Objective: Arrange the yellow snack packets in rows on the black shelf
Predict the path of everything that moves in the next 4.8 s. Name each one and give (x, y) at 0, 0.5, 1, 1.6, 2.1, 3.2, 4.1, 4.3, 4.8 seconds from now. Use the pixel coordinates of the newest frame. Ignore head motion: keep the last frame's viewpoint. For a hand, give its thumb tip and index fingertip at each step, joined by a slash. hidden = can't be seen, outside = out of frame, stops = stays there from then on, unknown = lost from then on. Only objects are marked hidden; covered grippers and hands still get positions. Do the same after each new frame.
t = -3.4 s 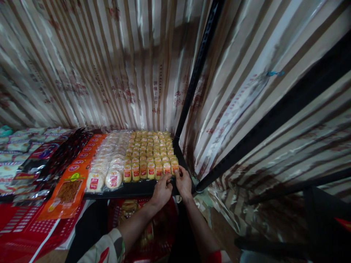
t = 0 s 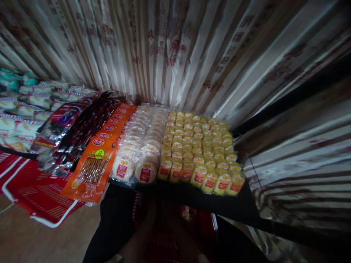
yellow snack packet: hidden hidden (189, 231) (245, 222) (262, 181) (245, 122) (235, 133) stops

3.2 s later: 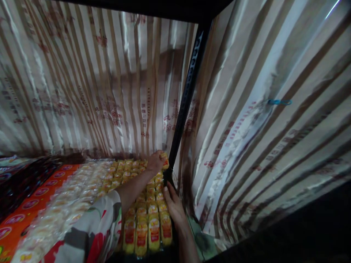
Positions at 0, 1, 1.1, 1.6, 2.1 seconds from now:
yellow snack packet: (164, 159) (165, 168) stops
left hand: (164, 159)/(165, 153) (164, 166)/(165, 165) (162, 164)/(163, 163) (162, 165)/(164, 162) (163, 164)/(164, 160)
right hand: (166, 187)/(167, 181) (161, 187)/(163, 179) (162, 186)/(163, 179) (167, 183)/(164, 179) (171, 182)/(165, 179)

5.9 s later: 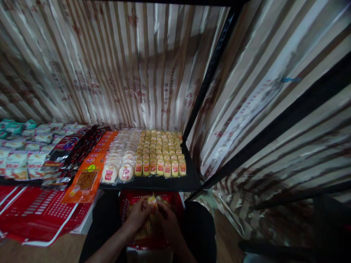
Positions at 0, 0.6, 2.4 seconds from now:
yellow snack packet: (152, 204) (176, 166) hidden
left hand: (154, 204)/(152, 201) (176, 166)/(174, 163) unknown
right hand: (155, 208)/(153, 202) (180, 170)/(179, 163) (190, 150)/(183, 149)

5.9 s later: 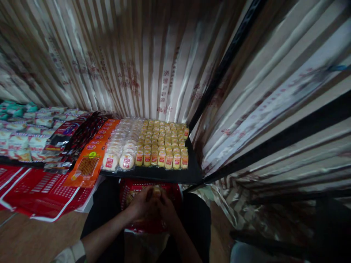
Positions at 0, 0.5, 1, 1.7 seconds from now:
yellow snack packet: (157, 191) (174, 171) (193, 137) (192, 134)
left hand: (154, 198)/(156, 189) (172, 168)/(172, 162) (192, 138)/(192, 133) (192, 135)/(190, 132)
right hand: (156, 196)/(154, 191) (181, 172)/(182, 162) (197, 148)/(197, 143) (194, 143)/(193, 140)

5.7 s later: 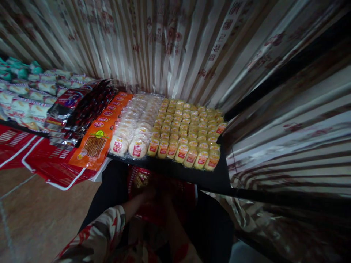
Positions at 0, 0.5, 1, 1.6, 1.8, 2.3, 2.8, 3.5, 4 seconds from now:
yellow snack packet: hidden hidden (150, 190) (146, 191) (150, 188) (169, 181) (218, 155) (236, 125) hidden

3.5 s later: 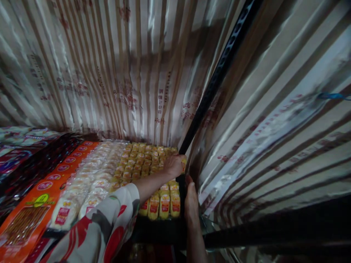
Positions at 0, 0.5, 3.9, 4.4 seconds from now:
yellow snack packet: (183, 162) hidden (174, 168) (174, 168)
yellow snack packet: hidden hidden outside (119, 262)
left hand: (181, 165)/(187, 160) (184, 167)/(185, 165) outside outside/(127, 245)
right hand: (192, 184)/(187, 176) (187, 181)/(182, 174) outside outside/(125, 251)

